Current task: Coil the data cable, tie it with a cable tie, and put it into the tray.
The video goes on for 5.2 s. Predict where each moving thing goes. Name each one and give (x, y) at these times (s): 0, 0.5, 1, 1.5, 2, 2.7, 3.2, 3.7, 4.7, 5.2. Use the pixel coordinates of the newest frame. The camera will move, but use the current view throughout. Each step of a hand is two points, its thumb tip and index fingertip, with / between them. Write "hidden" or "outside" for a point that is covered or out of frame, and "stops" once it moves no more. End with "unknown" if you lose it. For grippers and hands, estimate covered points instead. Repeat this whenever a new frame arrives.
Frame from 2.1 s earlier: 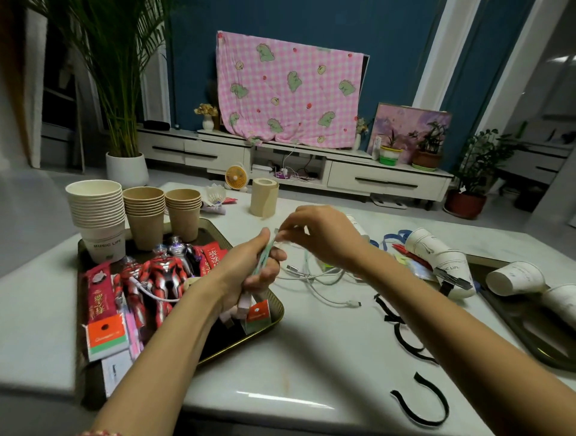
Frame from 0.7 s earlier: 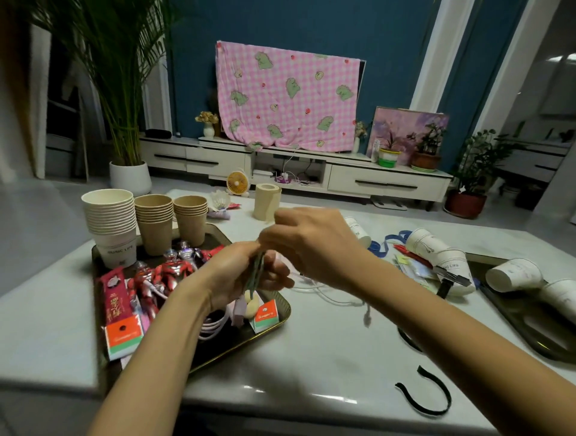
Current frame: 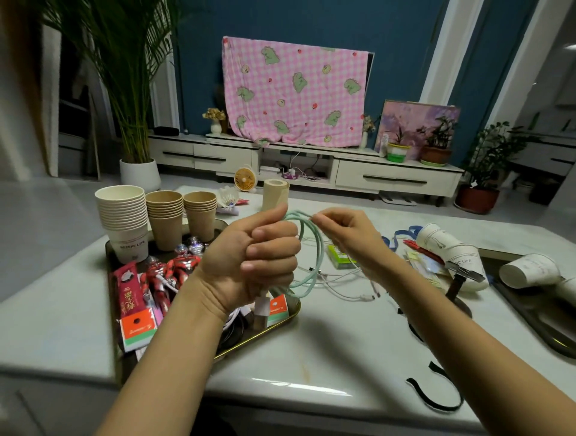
mint green data cable: (301, 254) (284, 271) (296, 287) (242, 248) (287, 330) (299, 299) (315, 314) (316, 338) (334, 345) (321, 304)
left hand: (295, 207)/(265, 233) (266, 235)/(243, 265) (286, 246)/(296, 267) (209, 212)/(211, 224) (288, 280)/(283, 306) (285, 265)/(301, 290) (296, 271)/(309, 291) (306, 285)/(318, 310) (331, 295)/(337, 321) (309, 265)/(315, 287)
right hand: (313, 216)/(306, 225) (290, 223)/(283, 264) (298, 231)/(313, 272) (291, 272)/(287, 275) (266, 292)/(276, 277) (325, 253)/(322, 265) (319, 267)/(322, 279) (320, 277)/(323, 302) (337, 294)/(333, 290) (334, 272)/(316, 279)

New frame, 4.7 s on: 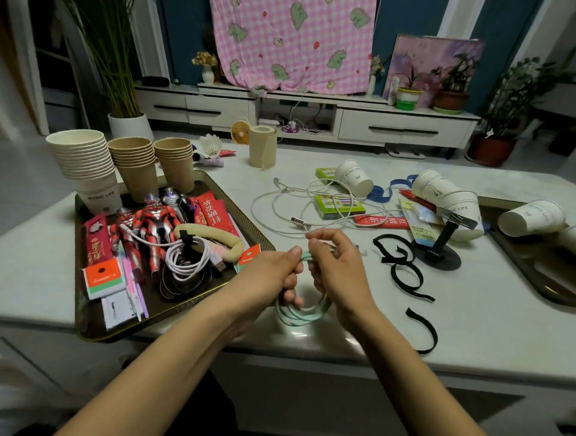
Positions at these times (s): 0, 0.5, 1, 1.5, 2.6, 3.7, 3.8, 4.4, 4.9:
mint green data cable: (303, 292) (293, 252) (303, 261) (323, 289) (315, 297) (317, 302) (320, 302) (340, 324) (325, 280)
black cable tie: (427, 331) (427, 331) (427, 331) (389, 341) (302, 306) (309, 281) (309, 281) (339, 309) (327, 242)
left hand: (301, 242)/(305, 267) (281, 211)/(285, 234) (289, 218)/(297, 240) (310, 239)/(316, 265) (311, 245)/(292, 282) (317, 246)/(298, 284) (318, 246)/(298, 286) (346, 270)/(323, 306) (319, 241)/(305, 274)
right hand: (310, 241)/(306, 237) (309, 218)/(288, 226) (349, 254)/(344, 240) (388, 352)/(394, 342) (303, 297)/(320, 270) (329, 301)/(301, 299) (339, 280)/(303, 289) (324, 328)/(304, 322) (321, 253)/(307, 238)

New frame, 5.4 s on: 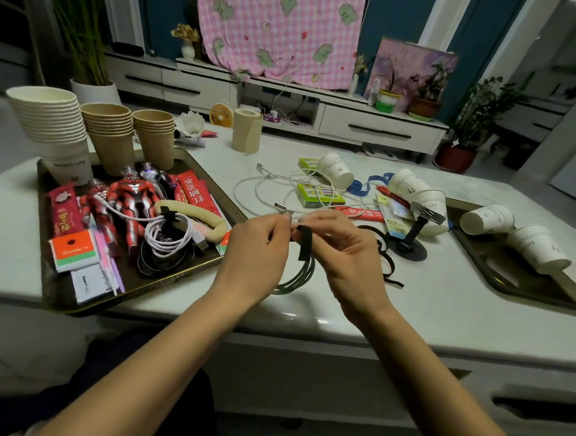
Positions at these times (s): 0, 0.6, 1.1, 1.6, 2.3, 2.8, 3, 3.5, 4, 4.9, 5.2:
mint green data cable: (297, 268) (299, 281) (307, 285) (299, 288) (223, 273) (185, 237) (182, 237) (157, 223) stops
black cable tie: (305, 243) (301, 245) (307, 253) (302, 249) (213, 230) hidden hidden hidden (178, 211) stops
white data cable: (292, 192) (292, 192) (292, 192) (292, 192) (292, 192) (292, 192) (292, 192) (292, 192) (290, 197) (281, 198) (286, 202)
left hand: (287, 207)/(286, 245) (293, 218)/(287, 259) (306, 233)/(303, 266) (291, 220)/(285, 261) (194, 211)/(205, 236) (155, 200)/(152, 169) (175, 224)/(156, 189) (209, 210)/(202, 193) (260, 221)/(276, 218) (267, 236)/(275, 238) (273, 217)/(276, 221)
right hand: (299, 232)/(293, 220) (292, 257)/(299, 240) (298, 242)/(284, 253) (312, 237)/(294, 242) (219, 243)/(202, 215) (180, 205)/(178, 195) (173, 209)/(171, 190) (272, 210)/(271, 192) (318, 209)/(313, 204) (284, 234)/(273, 208) (295, 224)/(294, 225)

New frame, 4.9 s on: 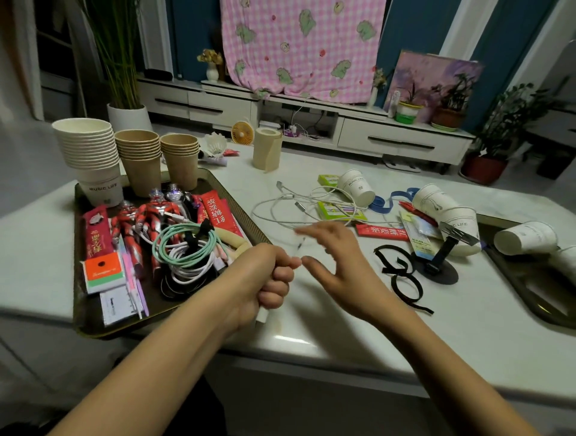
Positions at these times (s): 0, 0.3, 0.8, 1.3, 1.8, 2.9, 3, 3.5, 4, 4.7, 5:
white data cable: (301, 220) (306, 224) (297, 205) (286, 182) (281, 175) (257, 135) (264, 150) (299, 182) (255, 117) (284, 184) (271, 140)
lime green box: (341, 211) (341, 211) (351, 221) (364, 234) (364, 225) (375, 199) stops
left hand: (287, 260)/(296, 263) (293, 243)/(297, 248) (268, 181)/(291, 183) (298, 171)/(311, 181) (288, 147)/(299, 165) (264, 87)/(281, 96) (280, 118)/(292, 131) (310, 152)/(313, 161) (261, 73)/(277, 90) (299, 147)/(297, 159) (281, 93)/(285, 103)
right hand: (304, 257)/(293, 231) (316, 246)/(314, 246) (324, 213)/(317, 211) (269, 204)/(260, 195) (317, 154)/(314, 158) (275, 160)/(284, 177) (273, 161)/(281, 177) (324, 142)/(318, 152) (301, 154)/(297, 161) (317, 147)/(314, 147) (300, 158)/(292, 165)

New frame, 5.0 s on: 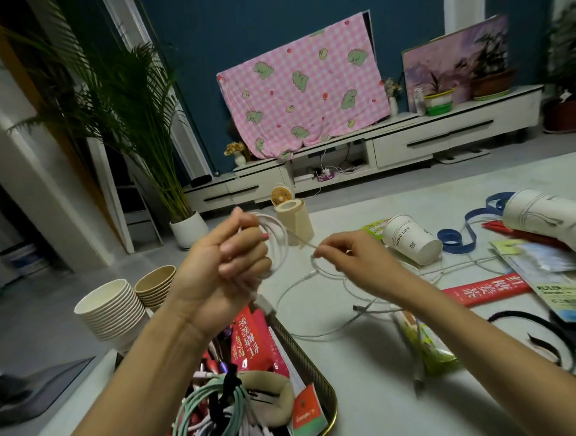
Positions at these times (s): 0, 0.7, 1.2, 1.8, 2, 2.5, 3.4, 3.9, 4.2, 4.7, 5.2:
white data cable: (270, 243) (300, 300) (278, 267) (297, 295) (298, 295) (316, 284) (349, 316) (355, 319) (351, 318) (402, 339) (443, 368)
left hand: (248, 201)/(247, 221) (301, 255)/(306, 290) (256, 228)/(257, 249) (303, 255)/(316, 285) (289, 237)/(291, 287) (286, 246)/(312, 278) (330, 307)/(350, 327) (325, 299)/(348, 320) (317, 295)/(336, 318) (369, 308)/(402, 338) (390, 317)/(421, 355)
right hand: (315, 246)/(310, 256) (283, 283)/(286, 281) (310, 251)/(301, 262) (281, 291)/(283, 281) (274, 276)/(284, 260) (311, 244)/(308, 257) (338, 283)/(346, 307) (340, 269)/(335, 273) (341, 281)/(332, 285) (407, 326)/(395, 309) outside/(567, 380)

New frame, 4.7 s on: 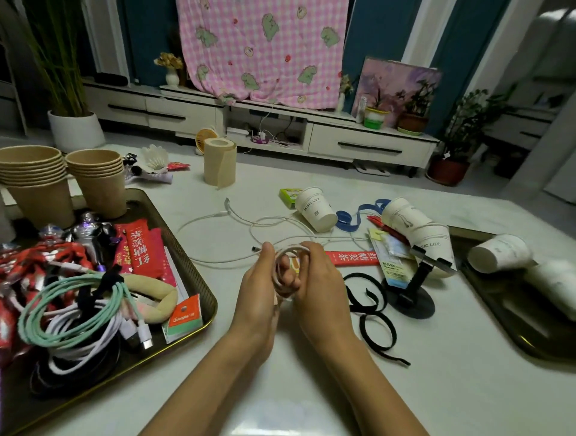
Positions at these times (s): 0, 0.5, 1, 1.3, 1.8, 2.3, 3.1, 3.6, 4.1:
white data cable: (288, 270) (310, 294) (315, 315) (307, 303) (313, 321) (291, 303) (283, 295) (279, 299) (291, 317)
black cable tie: (365, 292) (365, 292) (350, 277) (350, 296) (331, 283) (312, 300) (296, 272) (281, 322) (285, 295)
bunch of black cable ties: (377, 327) (377, 327) (378, 331) (361, 335) (359, 332) (361, 326) (372, 329) (382, 332) hidden
left hand: (271, 241)/(290, 267) (285, 252)/(298, 282) (315, 267)/(302, 307) (317, 264)/(310, 305) (342, 291)/(339, 325) (307, 266)/(298, 288) (265, 244)/(274, 289) (268, 258)/(273, 309) (276, 267)/(284, 328)
right hand: (296, 261)/(290, 250) (388, 309)/(379, 311) (354, 280)/(352, 288) (355, 259)/(353, 269) (342, 243)/(343, 249) (355, 243)/(350, 250) (295, 269)/(288, 280) (273, 299)/(272, 318) (273, 317)/(279, 290)

